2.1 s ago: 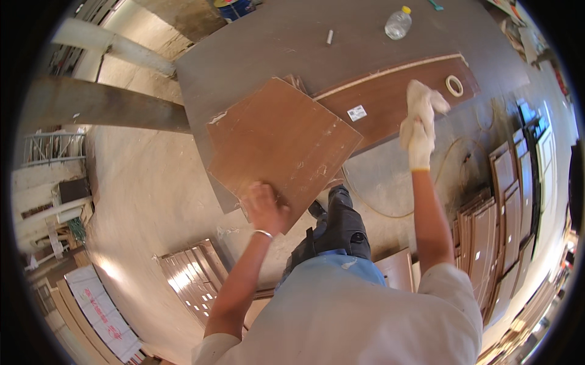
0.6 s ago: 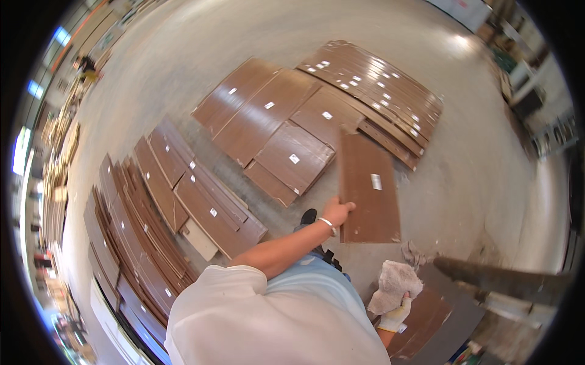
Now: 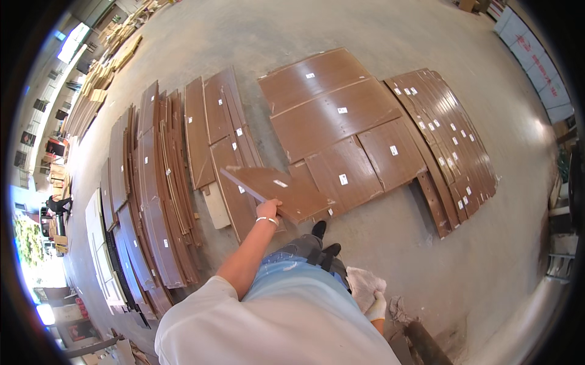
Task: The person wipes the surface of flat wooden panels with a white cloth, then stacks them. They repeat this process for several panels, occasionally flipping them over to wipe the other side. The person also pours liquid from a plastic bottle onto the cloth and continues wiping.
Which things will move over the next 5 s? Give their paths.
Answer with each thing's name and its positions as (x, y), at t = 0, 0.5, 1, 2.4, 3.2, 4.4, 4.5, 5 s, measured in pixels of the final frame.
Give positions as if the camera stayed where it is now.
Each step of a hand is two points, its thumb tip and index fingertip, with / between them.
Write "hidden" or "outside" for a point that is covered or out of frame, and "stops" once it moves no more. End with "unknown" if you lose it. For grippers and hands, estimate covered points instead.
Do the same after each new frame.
white wiping cloth: (363, 287) (367, 277) (301, 233) (289, 306) outside (399, 362) outside outside
small brown wooden panel: (274, 192) (297, 141) (327, 77) (340, 75) stops
left hand: (279, 200)/(275, 198) (288, 159)/(287, 157) (323, 92)/(321, 89) (294, 235)/(296, 235) (356, 345)/(357, 350) (359, 359)/(368, 363) (359, 362)/outside (335, 360)/(352, 361)
right hand: (375, 292)/(369, 286) (377, 274)/(371, 270) (323, 237)/(321, 239) (277, 310)/(285, 308) outside/(290, 364) outside/(399, 363) outside (384, 363)/outside

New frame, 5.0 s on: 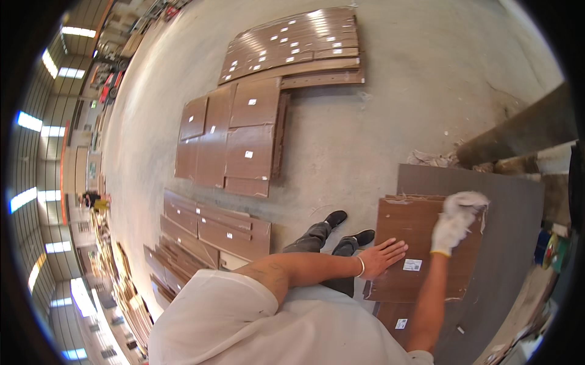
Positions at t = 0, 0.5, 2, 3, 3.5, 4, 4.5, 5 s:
white wiping cloth: (464, 206) (402, 195) (369, 233) (359, 326) (394, 273) (394, 260) (351, 274) (352, 340)
small brown wooden panel: (425, 249) (431, 252) (427, 250) (426, 245) (427, 238) (434, 239) (433, 323) (404, 260)
left hand: (389, 270)/(407, 252) (379, 279)/(397, 263) (400, 185)/(410, 175) (388, 205)/(409, 181) (385, 201)/(397, 171) (407, 186)/(404, 165) (386, 260)/(393, 266) (342, 236)/(363, 247)
right hand: (447, 214)/(465, 201) (398, 215)/(405, 195) (357, 260)/(365, 249) (359, 326)/(366, 322) (373, 280)/(388, 280) (362, 268)/(374, 269) (348, 293)/(355, 277) (348, 337)/(357, 328)

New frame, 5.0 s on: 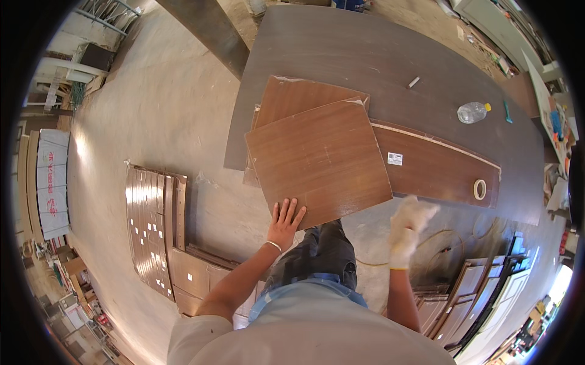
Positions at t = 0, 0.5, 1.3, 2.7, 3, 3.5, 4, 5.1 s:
white wiping cloth: (413, 217) (361, 146) (345, 99) (280, 185) (294, 251) (387, 159) (324, 202) (337, 93)
small brown wooden panel: (318, 164) (313, 167) (310, 172) (324, 161) (320, 169) (311, 165) (322, 165) (310, 174)
left hand: (292, 226)/(302, 206) (294, 181)/(279, 159) (298, 187)/(281, 167) (342, 232)/(338, 215) (344, 255)/(344, 250) (292, 193)/(290, 192) (277, 193)/(284, 202) (266, 203)/(261, 212)
right hand: (407, 223)/(401, 211) (361, 178)/(369, 155) (349, 128)/(355, 108) (287, 186)/(275, 184) (303, 245)/(286, 241) (386, 172)/(392, 165) (350, 213)/(342, 202) (325, 121)/(331, 108)

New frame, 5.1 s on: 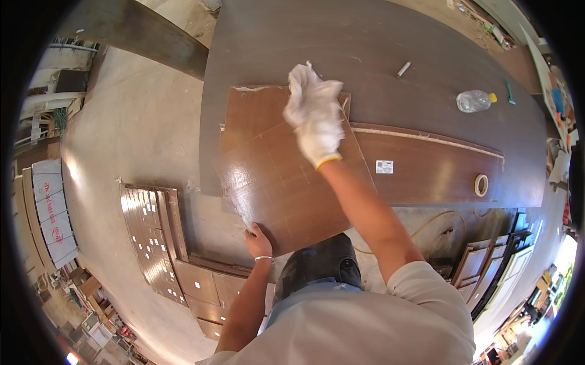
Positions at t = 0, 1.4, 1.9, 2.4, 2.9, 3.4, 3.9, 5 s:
white wiping cloth: (311, 96) (324, 259) (289, 300) (231, 305) (210, 292) (189, 288) (205, 280) (212, 288)
small brown wooden panel: (294, 182) (292, 201) (211, 339) (217, 320) (199, 307) (192, 302) (209, 303) (215, 309)
left hand: (252, 222)/(250, 228) (286, 219)/(286, 209) (250, 325)/(247, 321) (236, 315)/(232, 313) (218, 306)/(221, 304) (220, 300)/(226, 295) (227, 307)/(233, 302) (233, 312)/(237, 308)
right hand: (301, 130)/(306, 115) (341, 261)/(339, 256) (265, 300)/(265, 285) (201, 306)/(210, 302) (198, 296)/(205, 294) (187, 292)/(191, 287) (203, 285)/(205, 282) (210, 292)/(213, 290)

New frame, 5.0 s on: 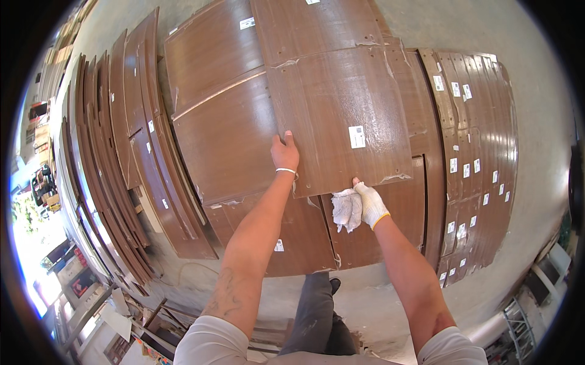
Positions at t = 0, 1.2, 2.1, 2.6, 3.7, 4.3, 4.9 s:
white wiping cloth: (347, 209) (352, 198) (331, 324) outside outside outside outside
small brown wooden panel: (338, 120) (345, 105) (354, 107) (354, 107) hidden hidden hidden
small brown wooden panel: (302, 364) (302, 364) (302, 364) (302, 364) (302, 364) (302, 364) (277, 355)
left hand: (290, 131)/(284, 142) (294, 131)/(281, 121) (312, 207)/(313, 186) (319, 304)/(320, 295) (302, 352)/(303, 349) outside outside
right hand: (355, 179)/(349, 184) (360, 176)/(350, 179) (343, 320)/(332, 309) outside outside outside outside

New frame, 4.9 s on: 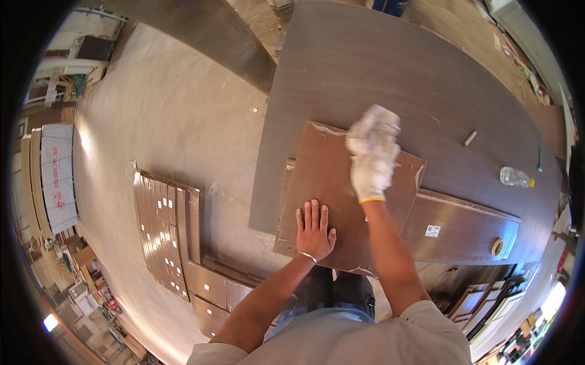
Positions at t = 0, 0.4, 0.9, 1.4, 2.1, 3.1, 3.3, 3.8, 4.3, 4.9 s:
white wiping cloth: (373, 133) (294, 177) (287, 208) (346, 222) (377, 259) (343, 281) (402, 285) (384, 257) (434, 222) (410, 157)
small brown wooden panel: (347, 199) (344, 201) (344, 204) (344, 218) (348, 201) (419, 287) (396, 268) (380, 232) (379, 229) (375, 237)
left hand: (332, 229)/(322, 205) (337, 228)/(328, 206) (354, 279)/(356, 263) (299, 224)/(300, 211) (298, 201)/(282, 186) (330, 323)/(336, 319) (367, 308)/(384, 290) (348, 257)/(354, 238) (340, 217)/(343, 196) (350, 223)/(351, 201)
right hand: (358, 150)/(376, 127) (306, 169)/(293, 154) (302, 217)/(294, 208) (350, 243)/(342, 232) (368, 271)/(369, 259) (364, 283)/(355, 274) (413, 289)/(408, 277) (370, 278)/(376, 265) (413, 225)/(433, 216) (400, 176)/(400, 157)

